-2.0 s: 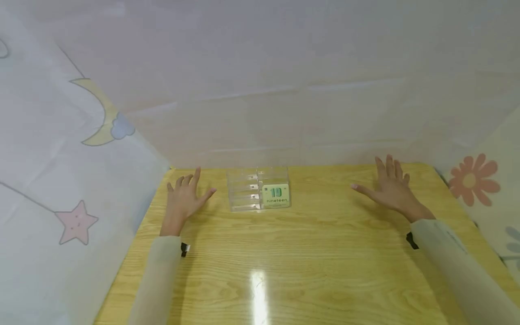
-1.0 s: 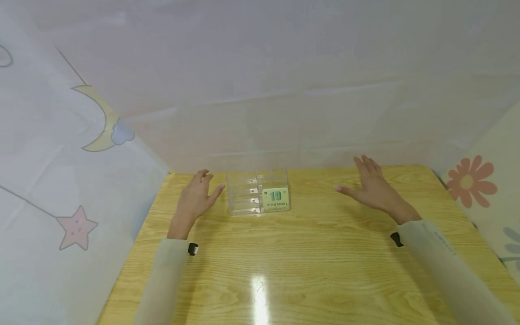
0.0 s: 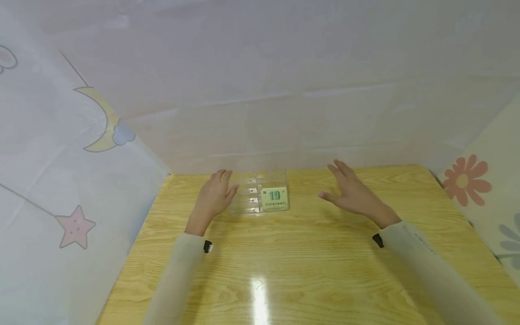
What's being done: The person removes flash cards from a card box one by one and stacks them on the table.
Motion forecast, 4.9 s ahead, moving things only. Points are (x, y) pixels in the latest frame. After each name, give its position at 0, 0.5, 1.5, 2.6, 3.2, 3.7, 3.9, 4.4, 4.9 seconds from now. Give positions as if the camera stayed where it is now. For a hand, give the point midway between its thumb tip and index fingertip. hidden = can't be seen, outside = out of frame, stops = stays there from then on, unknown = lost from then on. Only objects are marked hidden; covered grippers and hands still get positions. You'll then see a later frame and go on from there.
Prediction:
left hand: (239, 179) (244, 179) (251, 179) stops
right hand: (330, 179) (321, 182) (309, 194) (294, 196) (288, 196) (284, 198) (283, 198) (280, 199) (277, 201)

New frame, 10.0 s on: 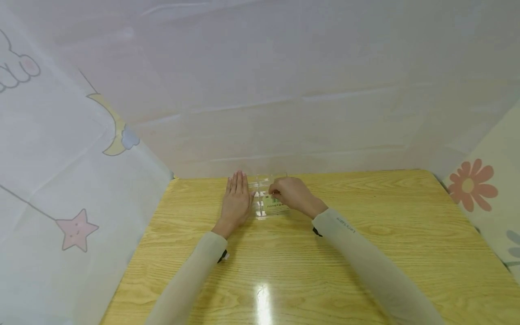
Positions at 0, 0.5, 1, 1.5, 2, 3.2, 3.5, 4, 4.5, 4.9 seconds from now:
yellow flash card with green 19 (nineteen): (276, 202) (276, 199) (277, 198) (279, 194) (286, 194) (310, 209) (313, 212) stops
right hand: (276, 197) (278, 192) (281, 188) (285, 183) (293, 184) (315, 198) (316, 199) (315, 201) stops

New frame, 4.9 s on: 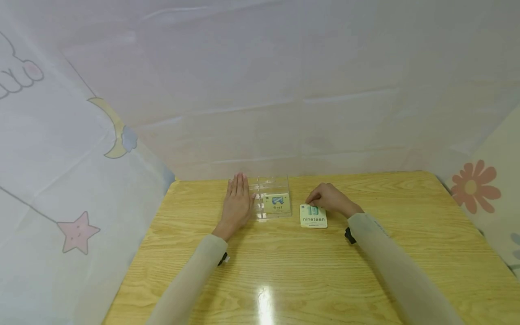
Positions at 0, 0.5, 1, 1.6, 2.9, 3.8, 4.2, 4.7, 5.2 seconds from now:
right hand: (315, 205) (315, 204) (313, 203) (311, 199) (295, 197) (286, 202) (284, 204) (282, 206) (280, 207)

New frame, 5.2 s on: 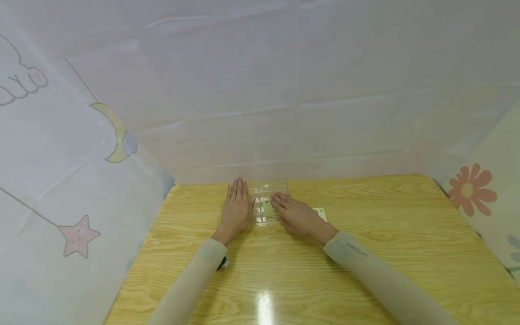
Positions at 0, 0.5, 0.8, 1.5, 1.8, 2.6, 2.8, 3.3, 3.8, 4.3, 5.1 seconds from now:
right hand: (281, 210) (281, 210) (281, 210) (282, 208) (282, 207) (278, 209) (278, 208) (278, 204) (278, 201) (278, 199) (281, 195)

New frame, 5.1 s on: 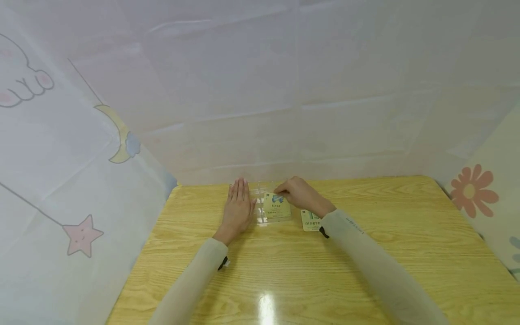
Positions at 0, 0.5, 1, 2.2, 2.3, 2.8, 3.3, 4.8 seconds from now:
yellow flash card with blue picture (first): (277, 204) (277, 201) (282, 200) (302, 207) (305, 209) (312, 214) (316, 217) (315, 220)
right hand: (282, 195) (284, 192) (291, 190) (309, 195) (311, 197) (317, 201) (319, 204) (317, 208)

